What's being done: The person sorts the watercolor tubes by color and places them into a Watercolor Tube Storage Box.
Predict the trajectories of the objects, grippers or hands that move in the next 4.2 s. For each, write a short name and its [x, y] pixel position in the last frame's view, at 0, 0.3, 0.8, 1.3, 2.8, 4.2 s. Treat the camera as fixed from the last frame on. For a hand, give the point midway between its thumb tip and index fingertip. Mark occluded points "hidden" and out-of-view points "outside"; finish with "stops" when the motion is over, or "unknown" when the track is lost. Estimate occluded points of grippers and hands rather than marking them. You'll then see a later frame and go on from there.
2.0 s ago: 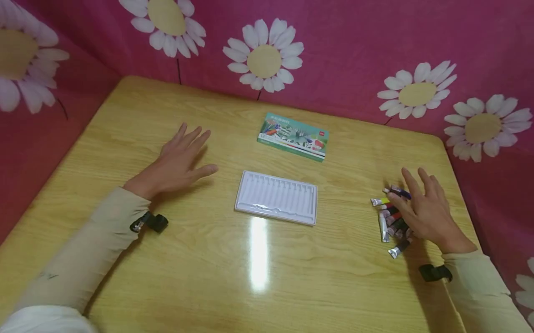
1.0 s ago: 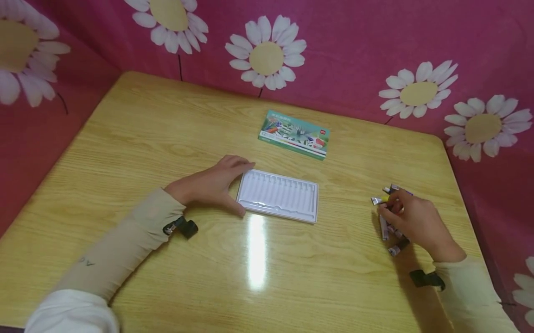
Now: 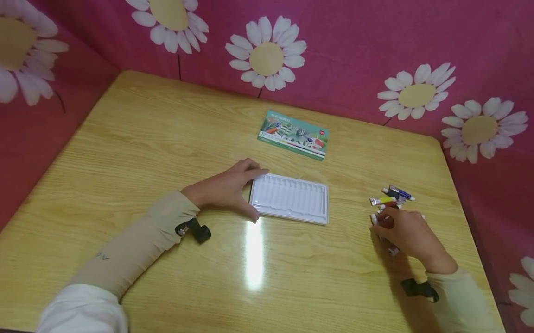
white paint tube: [376, 226] [372, 221] [348, 205] [312, 192] [276, 182] [263, 187]
right hand: [372, 223] [367, 217] [344, 202] [311, 190] [278, 177] [265, 181]

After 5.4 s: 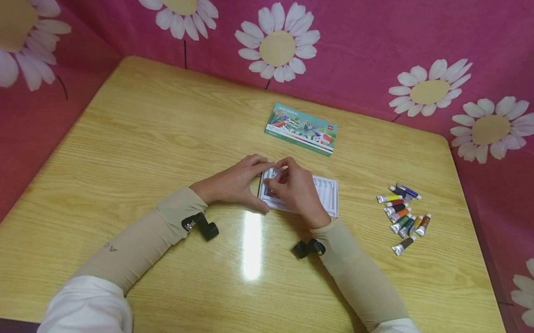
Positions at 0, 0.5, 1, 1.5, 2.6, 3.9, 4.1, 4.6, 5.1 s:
right hand: [273, 174] [272, 177] [273, 178] [274, 178] [301, 169] [359, 159] [366, 160] [374, 178] [386, 187]

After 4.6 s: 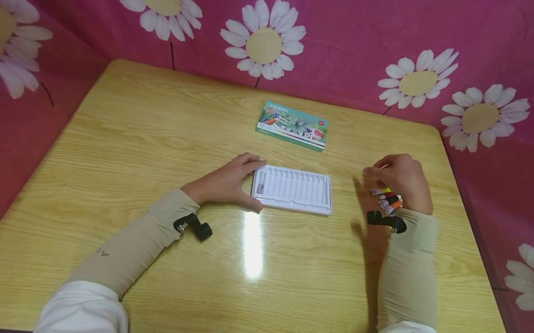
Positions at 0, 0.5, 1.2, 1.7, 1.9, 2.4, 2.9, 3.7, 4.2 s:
lemon yellow paint tube: [383, 191] [383, 191] [379, 190] [372, 186] [371, 182] stops
right hand: [366, 172] [378, 180] [376, 187] [369, 182] [366, 179] stops

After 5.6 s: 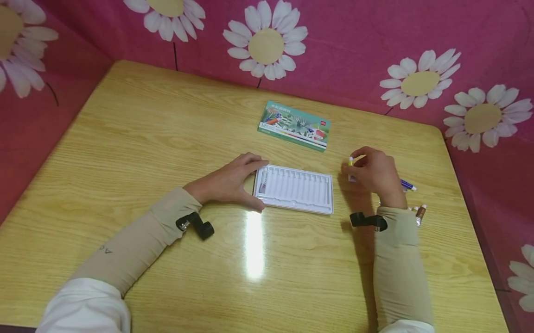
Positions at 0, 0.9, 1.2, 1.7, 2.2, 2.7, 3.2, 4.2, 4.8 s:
lemon yellow paint tube: [351, 168] [336, 165] [330, 166] [314, 169] [305, 172] [293, 174] [279, 177] [270, 178] [269, 180]
right hand: [347, 163] [332, 159] [326, 160] [312, 165] [304, 168] [293, 169] [281, 171] [272, 173] [274, 175]

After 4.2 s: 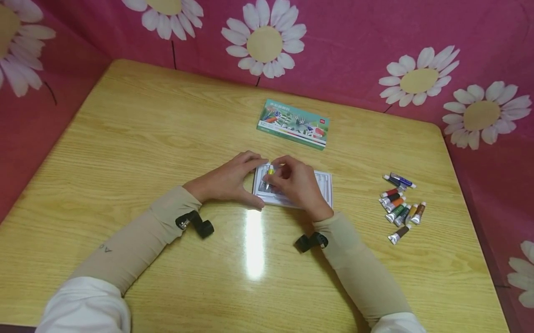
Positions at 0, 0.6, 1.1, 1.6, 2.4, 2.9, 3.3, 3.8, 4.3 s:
right hand: [272, 171] [273, 174] [272, 174] [274, 176] [273, 181] [274, 180] [280, 176] [308, 169] [341, 169]

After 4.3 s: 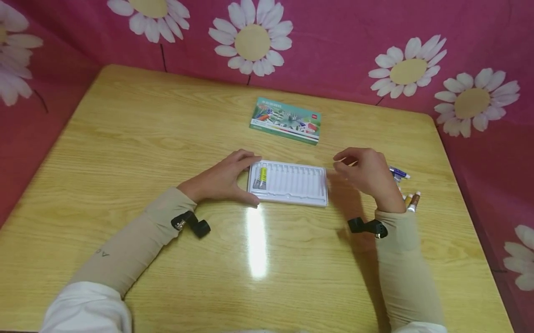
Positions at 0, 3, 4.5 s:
ochre paint tube: hidden [407, 201] [383, 173]
right hand: [334, 163] [401, 190] [374, 172]

